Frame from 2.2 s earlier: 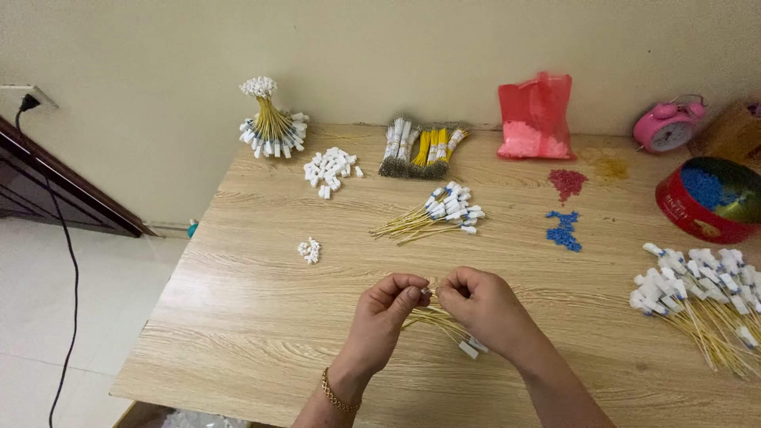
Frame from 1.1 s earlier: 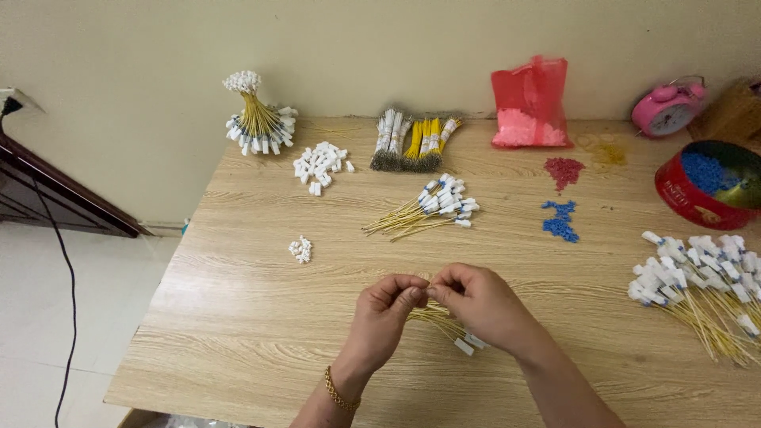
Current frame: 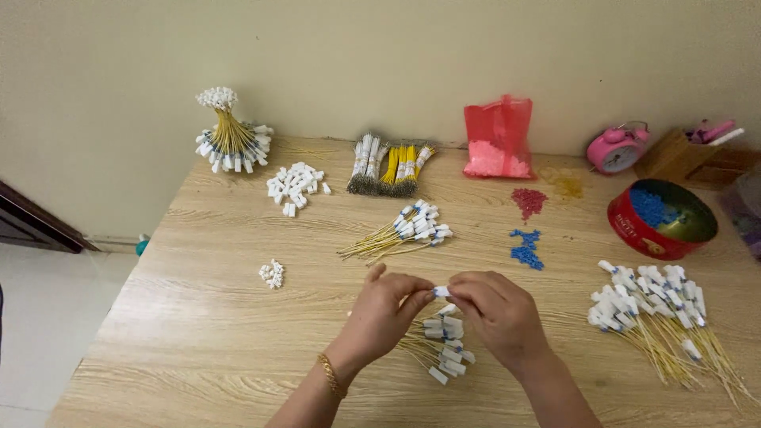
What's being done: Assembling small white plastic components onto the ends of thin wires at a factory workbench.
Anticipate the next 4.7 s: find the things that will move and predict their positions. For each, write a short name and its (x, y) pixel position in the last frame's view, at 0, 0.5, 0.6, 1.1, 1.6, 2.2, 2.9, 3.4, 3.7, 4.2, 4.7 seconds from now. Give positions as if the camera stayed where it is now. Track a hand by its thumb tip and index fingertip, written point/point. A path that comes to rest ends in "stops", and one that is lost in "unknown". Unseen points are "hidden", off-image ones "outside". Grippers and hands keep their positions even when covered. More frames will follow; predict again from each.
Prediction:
yellow wire with white plug: (435, 291) (411, 299) (394, 302) (396, 301) (398, 300) (399, 289) (399, 303) (400, 309) stops
small white connector: hidden hidden hidden hidden hidden hidden (377, 296) (391, 309) stops
left hand: (431, 297)/(430, 292) (387, 306)/(393, 306) (387, 309)/(391, 308) (385, 308)/(393, 301) (388, 308)/(388, 295) (318, 276)/(306, 260) (372, 301)/(376, 294) (384, 312)/(392, 308) (382, 310)/(390, 306) (384, 311)/(390, 312) (378, 309)/(387, 303)
right hand: (448, 299)/(456, 290) (414, 304)/(412, 289) (398, 309)/(398, 300) (410, 305)/(406, 308) (410, 304)/(408, 301) (408, 294)/(407, 296) (406, 305)/(410, 315) (405, 312)/(410, 318) (406, 311)/(411, 315) (404, 315)/(403, 317) (407, 312)/(411, 318)

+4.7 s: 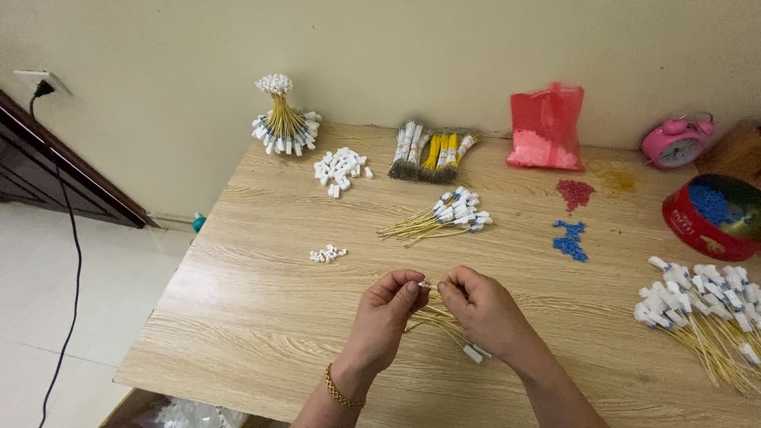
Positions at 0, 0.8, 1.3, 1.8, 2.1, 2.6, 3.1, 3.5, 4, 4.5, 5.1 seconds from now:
yellow wire with white plug: (436, 287) (440, 289) (447, 289) (447, 290) (445, 290) (439, 303) hidden hidden hidden hidden hidden
yellow wire with white plug: hidden hidden hidden (444, 233) (444, 233) (444, 233) (443, 233) (476, 255) (449, 278) (437, 274) (434, 277)
left hand: (412, 285)/(421, 279) (417, 287)/(426, 283) (413, 285)/(422, 281) (418, 286)/(426, 282) (423, 288)/(431, 284) (418, 285)/(421, 281) (415, 278)/(414, 270) (467, 263)/(464, 258) (432, 280)/(434, 285) (423, 279)/(431, 275) (422, 277)/(427, 279)
right hand: (441, 288)/(445, 295) (444, 289)/(450, 289) (440, 291)/(444, 290) (441, 290)/(442, 291) (442, 290)/(444, 292) (438, 268)/(444, 275) (472, 240)/(475, 233) (479, 263)/(484, 257) (450, 280)/(452, 267) (445, 277)/(445, 278) (443, 285)/(442, 282)

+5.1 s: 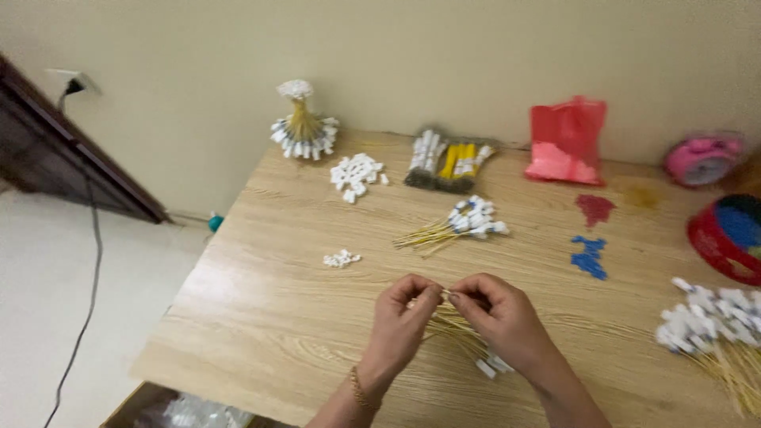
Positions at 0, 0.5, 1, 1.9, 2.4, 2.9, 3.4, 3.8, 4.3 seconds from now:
yellow wire with white plug: (448, 292) (444, 279) (446, 274) (455, 294) (454, 299) (456, 299) (459, 302) (447, 300) hidden
left hand: (435, 290)/(440, 293) (365, 261)/(360, 249) (390, 263)/(390, 259) (437, 292)/(444, 292) (428, 294)/(435, 287) (428, 297)/(435, 290) (432, 300)/(438, 293) (433, 303)/(438, 299) (413, 291)/(415, 282)
right hand: (456, 300)/(456, 296) (453, 284)/(454, 287) (451, 279)/(452, 286) (457, 295)/(462, 296) (458, 301)/(461, 305) (456, 302)/(457, 303) (454, 305)/(459, 306) (449, 302)/(451, 305) (474, 233)/(474, 223)

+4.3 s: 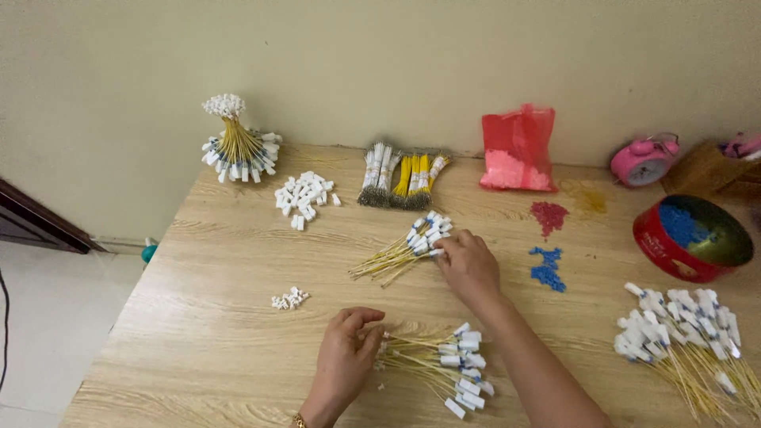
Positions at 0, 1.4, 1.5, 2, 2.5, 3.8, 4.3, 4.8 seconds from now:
yellow wire with white plug: (413, 264) (409, 345) (411, 341) (412, 342) (406, 341) (415, 344) (419, 347) (425, 351)
left hand: (377, 330)/(379, 319) (381, 337)/(399, 341) (382, 337)/(401, 337) (398, 347)/(404, 343) (396, 345)/(397, 344) (393, 343)/(401, 337) (396, 351)/(405, 341) (399, 351)/(408, 342)
right hand: (439, 257)/(438, 246) (422, 354)/(421, 347) (424, 349)/(423, 345) (425, 353)/(424, 350) (417, 350)/(413, 340) (424, 348)/(424, 352) (421, 353)/(424, 358) (418, 356)/(424, 360)

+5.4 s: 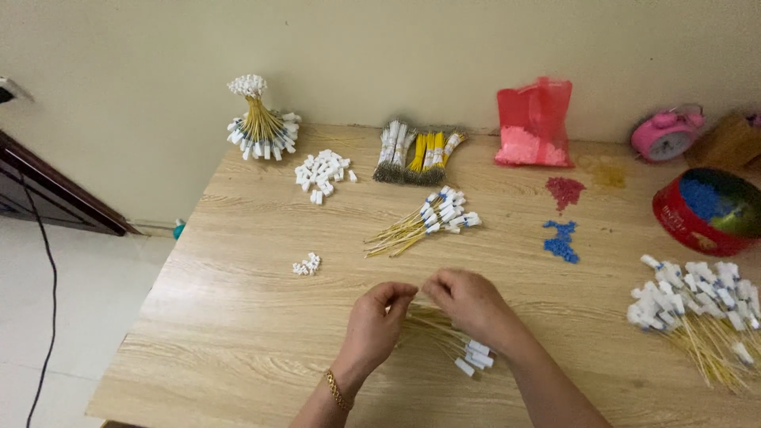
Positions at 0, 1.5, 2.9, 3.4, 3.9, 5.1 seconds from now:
left hand: (409, 299)/(415, 293) (420, 305)/(423, 308) (327, 260)/(318, 251) (356, 266)/(357, 264) (411, 296)/(425, 290) (408, 298)/(418, 292)
right hand: (426, 287)/(432, 291) (432, 308)/(431, 299) (432, 294)/(433, 296) (430, 290)/(431, 295) (437, 301)/(438, 305) (437, 303)/(442, 305)

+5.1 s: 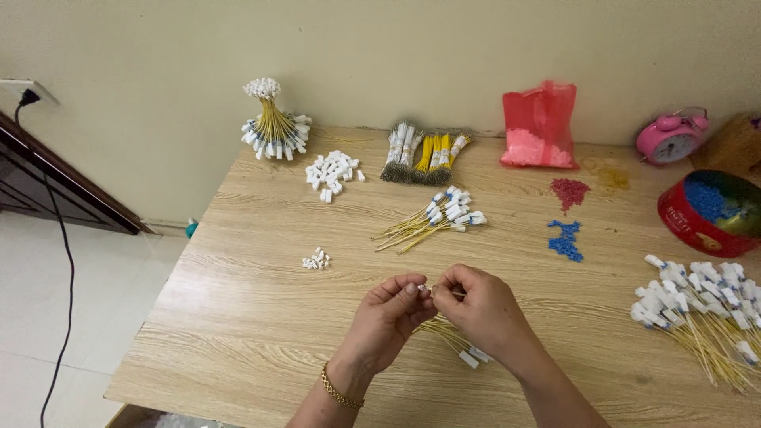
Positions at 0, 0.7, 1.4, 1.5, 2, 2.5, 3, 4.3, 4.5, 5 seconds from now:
yellow wire with white plug: hidden hidden hidden hidden (417, 230) (450, 256) (422, 277) stops
left hand: (410, 286)/(420, 281) (413, 288)/(424, 283) (417, 288)/(422, 285) (408, 289)/(412, 284) (405, 274)/(404, 264) (436, 262)/(434, 260) (418, 281)/(419, 283) (407, 278)/(413, 277) (406, 277)/(413, 280) (336, 260)/(331, 248)
right hand: (438, 291)/(443, 293) (438, 293)/(445, 294) (429, 283)/(430, 287) (441, 245)/(441, 252) (436, 223)/(433, 217) (474, 263)/(469, 251) (427, 280)/(429, 277) (432, 279)/(431, 284) (432, 284)/(431, 284) (429, 279)/(431, 283)

